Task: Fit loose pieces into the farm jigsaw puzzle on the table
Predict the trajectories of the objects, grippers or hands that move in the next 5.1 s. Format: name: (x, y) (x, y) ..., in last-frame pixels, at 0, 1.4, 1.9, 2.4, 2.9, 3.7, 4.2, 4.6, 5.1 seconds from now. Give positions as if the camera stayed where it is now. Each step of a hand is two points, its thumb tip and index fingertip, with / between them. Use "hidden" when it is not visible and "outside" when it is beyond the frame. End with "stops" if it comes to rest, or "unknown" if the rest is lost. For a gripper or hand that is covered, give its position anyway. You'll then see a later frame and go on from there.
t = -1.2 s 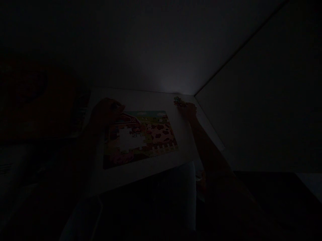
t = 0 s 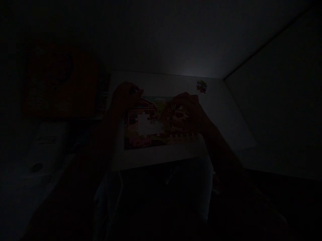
green and pink jigsaw piece: (167, 115) (156, 130) (145, 131) (145, 131) (144, 131) stops
dark red jigsaw piece: (201, 88) (201, 88) (201, 88) (201, 88) (201, 88) (200, 87) (188, 97) (177, 118) (171, 124)
left hand: (141, 91)/(137, 92) (142, 91)/(139, 91) (142, 90)/(140, 90) (141, 90)/(139, 90) (141, 91)/(139, 91) (140, 90)/(138, 93) (140, 88)/(137, 92) (139, 85)/(136, 90) (138, 82)/(138, 90)
right hand: (165, 121)/(165, 104) (156, 137)/(155, 128) (145, 145)/(140, 131) (137, 156)/(136, 135) (144, 155)/(140, 137) (195, 90)/(202, 91) (189, 96)/(195, 94) (177, 124)/(174, 115) (172, 136)/(173, 124)

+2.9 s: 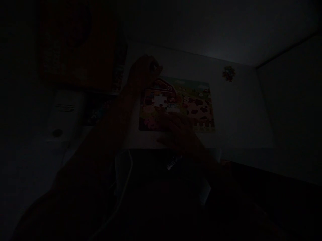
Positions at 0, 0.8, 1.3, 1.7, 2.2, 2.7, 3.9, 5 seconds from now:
dark red jigsaw piece: (228, 74) (226, 73) (213, 82) (196, 104) (187, 110) (186, 118) (160, 100) (160, 99)
left hand: (160, 69)/(157, 69) (160, 66)/(156, 71) (160, 64)/(155, 70) (160, 61)/(154, 68) (159, 56)/(157, 67) (157, 58)/(156, 68) (157, 59)/(157, 68) (160, 61)/(158, 69)
right hand: (157, 137)/(156, 119) (219, 76)/(227, 79) (216, 81)/(222, 80) (194, 111)/(192, 101) (186, 123)/(189, 111) (186, 136)/(184, 121) (150, 123)/(154, 101) (153, 122)/(154, 103)

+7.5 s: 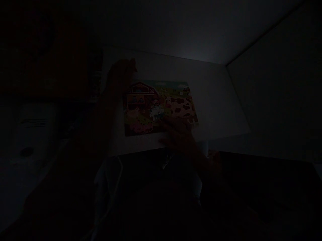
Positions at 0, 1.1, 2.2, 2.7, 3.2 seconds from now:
farm jigsaw puzzle: (160, 106) (161, 106) (194, 108) (206, 82) (207, 79)
left hand: (132, 60)/(135, 73) (129, 53)/(131, 65) (128, 115)/(119, 106) unknown
right hand: (158, 138)/(156, 121) (177, 133)/(179, 117) (187, 121)/(196, 109) (200, 90)/(209, 81) (200, 80)/(210, 73)

